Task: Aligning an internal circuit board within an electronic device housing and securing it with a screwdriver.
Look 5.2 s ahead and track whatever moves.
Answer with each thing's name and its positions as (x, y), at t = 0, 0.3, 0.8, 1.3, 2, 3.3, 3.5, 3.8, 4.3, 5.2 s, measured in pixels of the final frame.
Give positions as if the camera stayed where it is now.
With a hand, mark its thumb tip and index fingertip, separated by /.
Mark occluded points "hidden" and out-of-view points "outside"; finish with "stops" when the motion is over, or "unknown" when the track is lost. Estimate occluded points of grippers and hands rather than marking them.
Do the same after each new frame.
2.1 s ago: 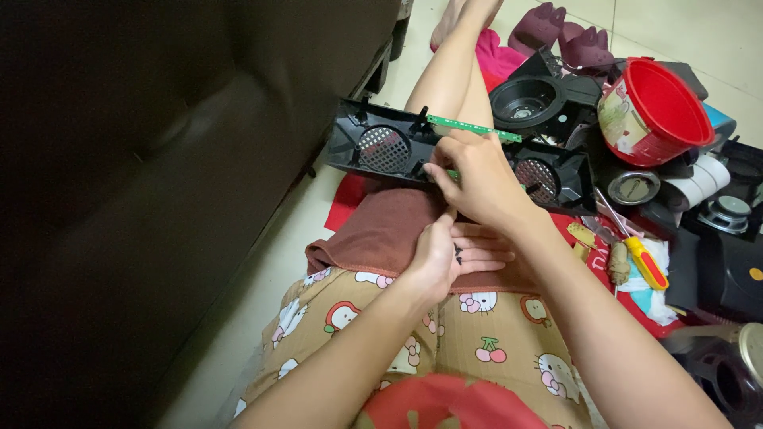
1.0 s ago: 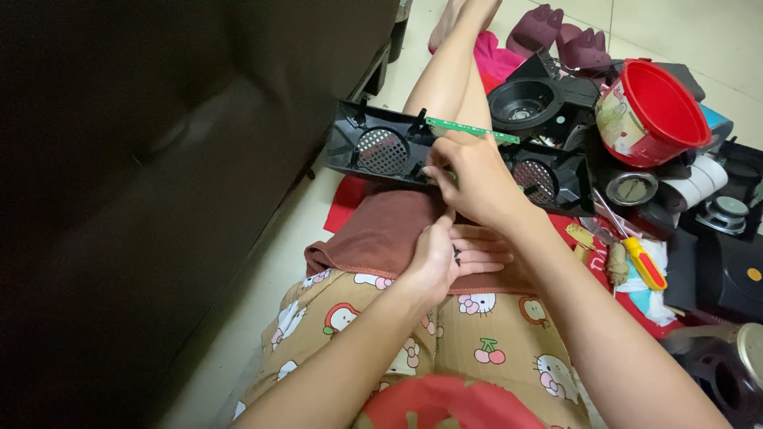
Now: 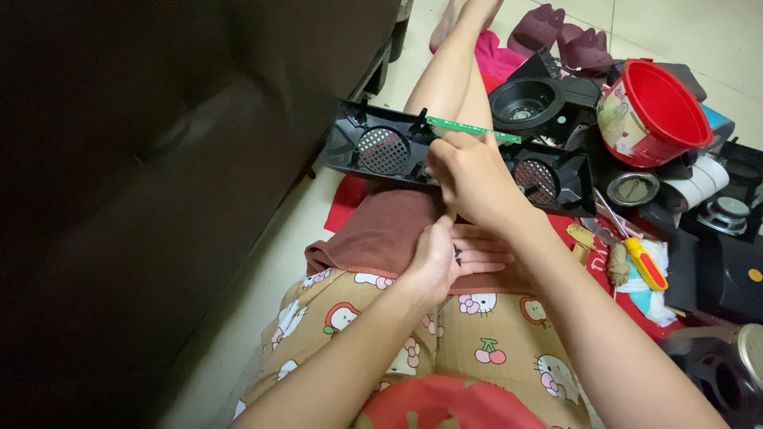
bunch of small black screws: (458, 255) (459, 258) hidden hidden (453, 259) (454, 269) stops
small black screw: hidden hidden hidden hidden (469, 239) (479, 227) (479, 228) (481, 228) (480, 229) (473, 231)
left hand: (450, 210)/(492, 234) (456, 217)/(485, 227) (436, 209)/(459, 224) (428, 215)/(457, 231) (454, 213)/(475, 232) (476, 220)/(485, 235) stops
right hand: (432, 168)/(441, 171) (431, 173)/(438, 162) (445, 254)/(443, 232) (446, 252)/(446, 243) (471, 238)/(473, 248) (477, 231)/(484, 236) (474, 232)/(483, 237) (479, 229)/(487, 240) (479, 231)/(487, 239) (479, 232)/(482, 236)

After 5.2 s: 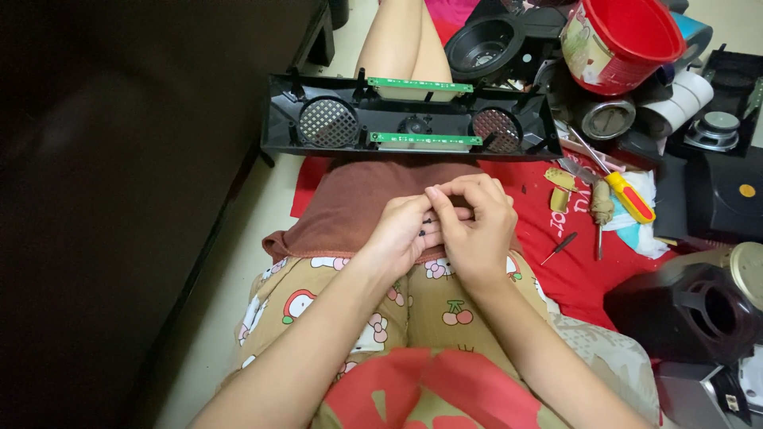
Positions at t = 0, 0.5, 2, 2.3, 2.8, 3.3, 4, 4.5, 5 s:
small black screw: (430, 191) (429, 187) (431, 185) (432, 186) (432, 185) (430, 187) (431, 192) (431, 192) (493, 133)
left hand: (440, 182)/(451, 195) (426, 176)/(439, 187) (429, 176)/(442, 185) (429, 176)/(442, 185) (429, 177)/(443, 186) (426, 179)/(442, 189) (420, 184)/(433, 195) (427, 184)/(441, 197) (427, 185)/(451, 203)
right hand: (431, 190)/(436, 194) (429, 192)/(432, 188) (434, 192)/(433, 188) (434, 192)/(433, 189) (435, 193)/(433, 190) (434, 194)/(431, 187) (434, 198)/(432, 195) (438, 196)/(433, 197) (500, 135)/(499, 133)

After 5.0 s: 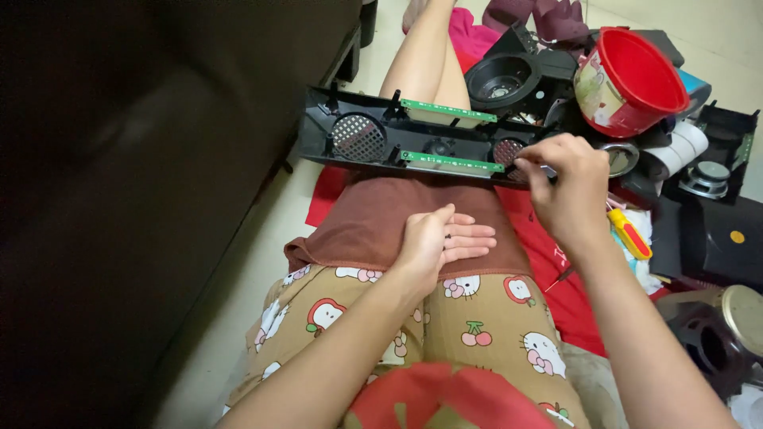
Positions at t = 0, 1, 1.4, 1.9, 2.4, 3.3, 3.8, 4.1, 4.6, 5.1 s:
small black screw: (514, 161) (498, 165) stops
right hand: (520, 163)/(520, 161) (506, 166)/(504, 164) (505, 167)/(506, 164) (508, 171)/(505, 166) (508, 172)/(505, 168) stops

